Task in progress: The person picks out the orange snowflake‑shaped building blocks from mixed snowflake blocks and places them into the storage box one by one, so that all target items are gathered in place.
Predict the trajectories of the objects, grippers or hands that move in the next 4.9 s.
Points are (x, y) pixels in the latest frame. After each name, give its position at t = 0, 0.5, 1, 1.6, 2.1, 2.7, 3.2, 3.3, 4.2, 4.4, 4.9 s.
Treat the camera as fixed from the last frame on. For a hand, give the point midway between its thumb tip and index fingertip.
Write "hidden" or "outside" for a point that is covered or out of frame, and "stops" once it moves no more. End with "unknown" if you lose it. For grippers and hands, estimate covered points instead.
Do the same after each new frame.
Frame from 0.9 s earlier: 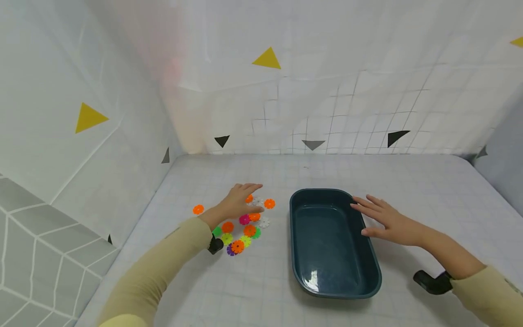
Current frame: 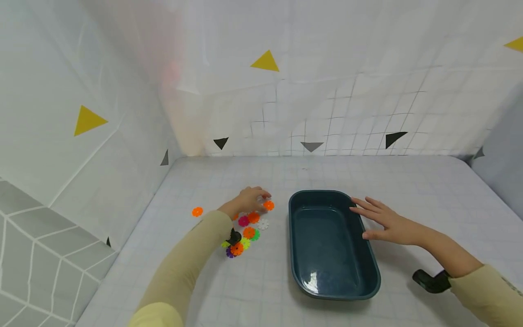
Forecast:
orange snowflake block: (269, 205) (268, 205) (269, 207) (270, 199) (273, 187) (281, 178) (293, 175) (295, 173) (321, 179) (325, 179) (334, 192)
left hand: (275, 206) (275, 207) (276, 208) (276, 199) (279, 188) (288, 179) (299, 174) (301, 173) (327, 178) (332, 179) (341, 191)

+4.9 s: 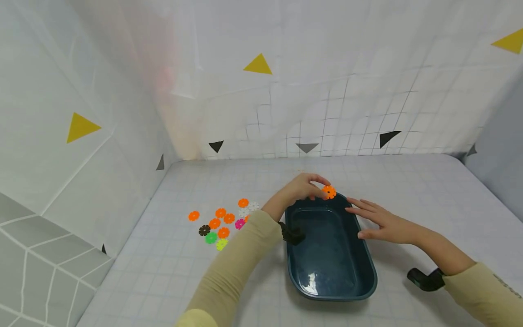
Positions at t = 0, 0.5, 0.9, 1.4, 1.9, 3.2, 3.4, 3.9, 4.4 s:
orange snowflake block: (328, 193) (334, 201) (335, 207) (334, 211) (332, 215) (331, 219) stops
left hand: (335, 191) (340, 200) (341, 205) (341, 211) (337, 214) (336, 218) (336, 218) (335, 216) (336, 207)

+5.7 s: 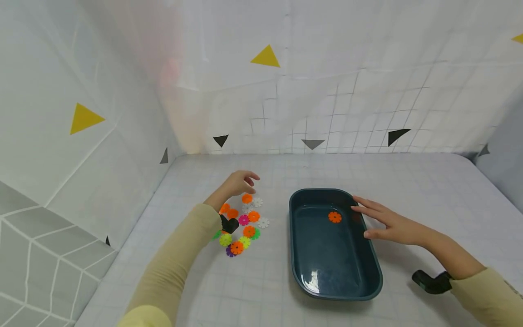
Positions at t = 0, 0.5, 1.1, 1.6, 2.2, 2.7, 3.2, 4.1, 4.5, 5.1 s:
orange snowflake block: (247, 198) (247, 198) (246, 199) (246, 200) (245, 195) (251, 192) (262, 192) (285, 198) (299, 200) (324, 211)
left hand: (263, 186) (251, 196) (253, 201) (252, 200) (251, 195) (257, 193) (268, 192) (290, 199) (304, 201) (329, 210)

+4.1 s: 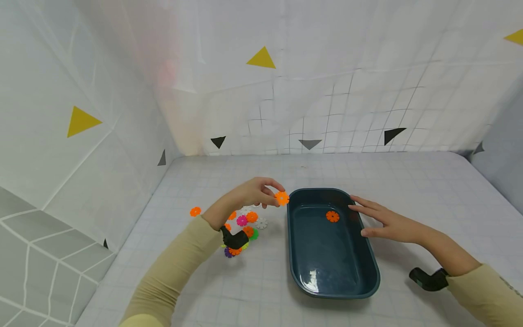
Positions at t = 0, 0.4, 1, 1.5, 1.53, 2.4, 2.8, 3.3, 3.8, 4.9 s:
orange snowflake block: (282, 198) (295, 200) (320, 210) (334, 213) (335, 213) (338, 217) (338, 224) (337, 231) stops
left hand: (287, 198) (301, 200) (326, 209) (340, 212) (340, 212) (342, 217) (342, 224) (342, 229) (341, 229) (341, 219)

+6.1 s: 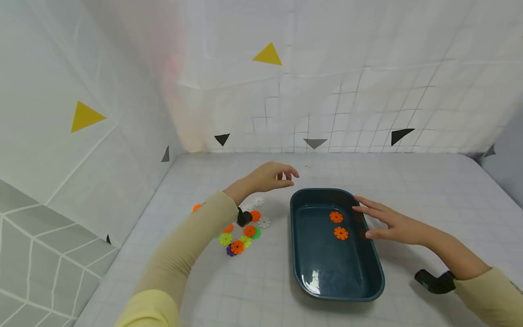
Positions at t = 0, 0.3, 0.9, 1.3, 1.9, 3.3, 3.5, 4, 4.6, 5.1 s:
orange snowflake block: (256, 215) (256, 215) (256, 215) (254, 215) (255, 215) (263, 206) (265, 206) (273, 208) (286, 212) (306, 216)
left hand: (301, 182) (285, 197) (263, 214) (261, 217) (261, 216) (269, 208) (271, 208) (280, 211) (292, 214) (313, 218)

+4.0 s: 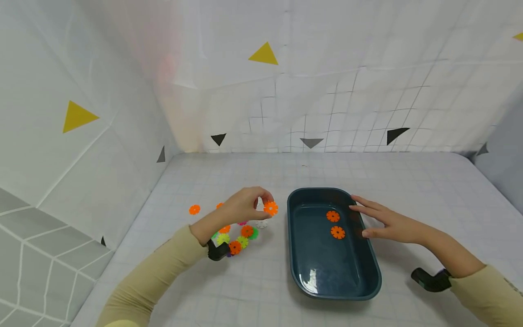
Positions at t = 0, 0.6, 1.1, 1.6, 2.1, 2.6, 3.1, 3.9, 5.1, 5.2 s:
orange snowflake block: (270, 208) (283, 211) (303, 216) (326, 218) (349, 223) (350, 236) (344, 240) (343, 249) stops
left hand: (277, 211) (289, 214) (310, 217) (332, 221) (354, 224) (357, 238) (352, 244) stops

